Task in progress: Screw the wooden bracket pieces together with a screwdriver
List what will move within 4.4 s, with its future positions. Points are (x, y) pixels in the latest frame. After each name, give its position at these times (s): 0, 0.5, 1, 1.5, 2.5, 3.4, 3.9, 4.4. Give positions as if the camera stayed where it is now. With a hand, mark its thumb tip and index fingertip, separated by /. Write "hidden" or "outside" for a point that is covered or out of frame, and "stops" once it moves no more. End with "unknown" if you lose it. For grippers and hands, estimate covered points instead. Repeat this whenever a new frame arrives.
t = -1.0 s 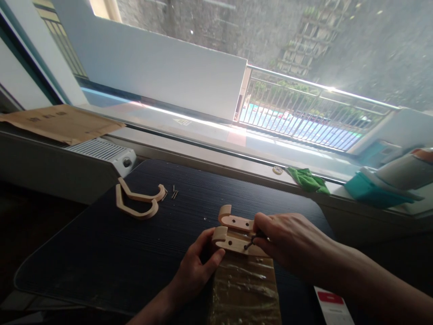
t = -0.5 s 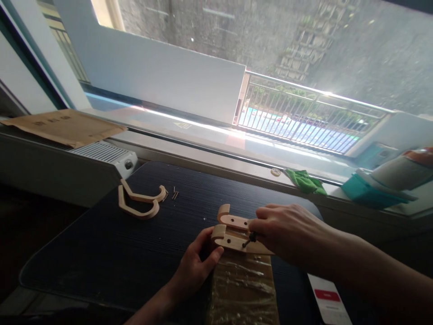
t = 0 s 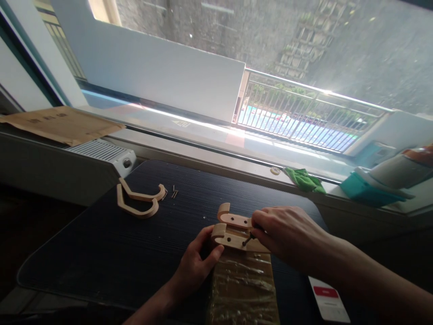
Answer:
right hand: (256, 227)/(263, 235) (259, 229)/(259, 237) (266, 236)/(260, 241) (256, 228)/(259, 236) (260, 235)/(262, 237) (260, 236)/(261, 234) (257, 233)/(257, 240) (264, 234)/(263, 241)

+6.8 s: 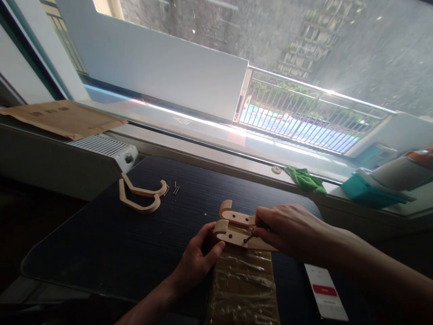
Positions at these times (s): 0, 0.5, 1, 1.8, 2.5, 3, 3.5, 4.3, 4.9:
small black-handled screwdriver: (255, 232) (254, 233) (272, 224) (258, 223) (256, 223) (256, 228) (257, 232) stops
right hand: (257, 229)/(266, 232) (257, 231)/(257, 239) (270, 221)/(278, 229) (255, 217)/(261, 226) (253, 210)/(261, 219) (258, 212)/(267, 224) (263, 230)/(262, 235) (263, 230)/(264, 239) (259, 236)/(261, 237)

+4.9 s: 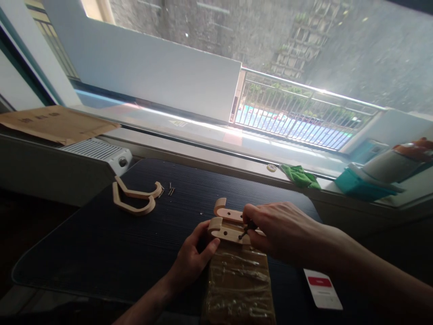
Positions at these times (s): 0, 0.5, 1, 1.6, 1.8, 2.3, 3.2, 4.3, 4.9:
right hand: (251, 230)/(253, 231) (253, 222)/(256, 229) (261, 225)/(260, 234) (262, 226)/(258, 232) (256, 222)/(253, 231) (253, 224)/(261, 229) (258, 229)/(250, 233) (252, 225)/(249, 233) (256, 230)/(251, 235)

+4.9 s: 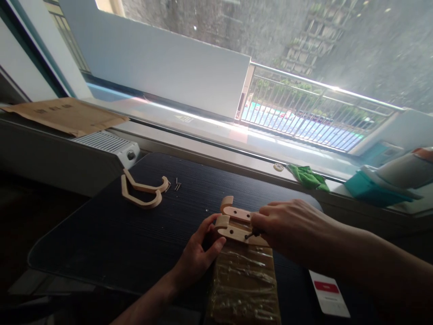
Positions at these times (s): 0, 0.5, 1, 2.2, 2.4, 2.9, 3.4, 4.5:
small black-handled screwdriver: (256, 232) (255, 227) (252, 232) (255, 228) (252, 230) (250, 232) (246, 233) (253, 230)
left hand: (221, 239)/(219, 217) (222, 238)/(224, 224) stops
right hand: (264, 232)/(258, 236) (260, 222)/(267, 228) (262, 234)/(258, 239) (260, 228)/(265, 236) (255, 229)/(257, 231) (253, 235)/(259, 242) (254, 234)/(252, 240) (256, 229)/(261, 236)

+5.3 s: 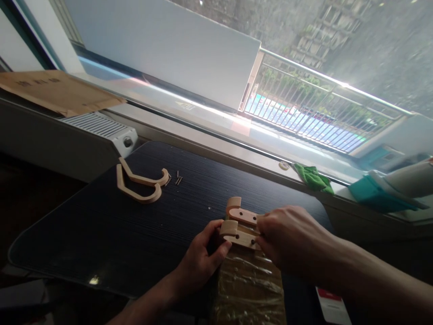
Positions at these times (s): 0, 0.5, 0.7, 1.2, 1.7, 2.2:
small black-handled screwdriver: (257, 240) (258, 241) (257, 241) (270, 237) (264, 238) (263, 239)
right hand: (261, 236)/(269, 246) (272, 248)/(268, 251) (268, 247)/(267, 257) (271, 239)/(271, 236) (269, 241)/(275, 255) (275, 241)/(270, 246)

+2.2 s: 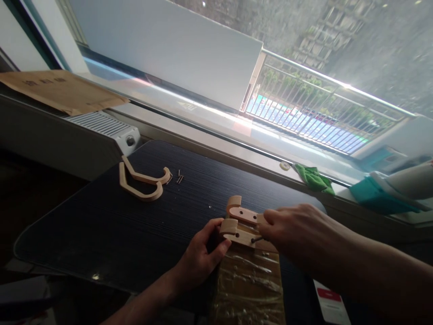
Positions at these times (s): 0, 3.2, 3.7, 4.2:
small black-handled screwdriver: (262, 237) hidden (283, 259) (282, 260)
wooden hook brackets on a taped block: (245, 238) (248, 237) (247, 247) (247, 247)
left hand: (227, 242)/(228, 226) (230, 234)/(233, 223) (233, 263)/(235, 239) (234, 254)/(238, 241)

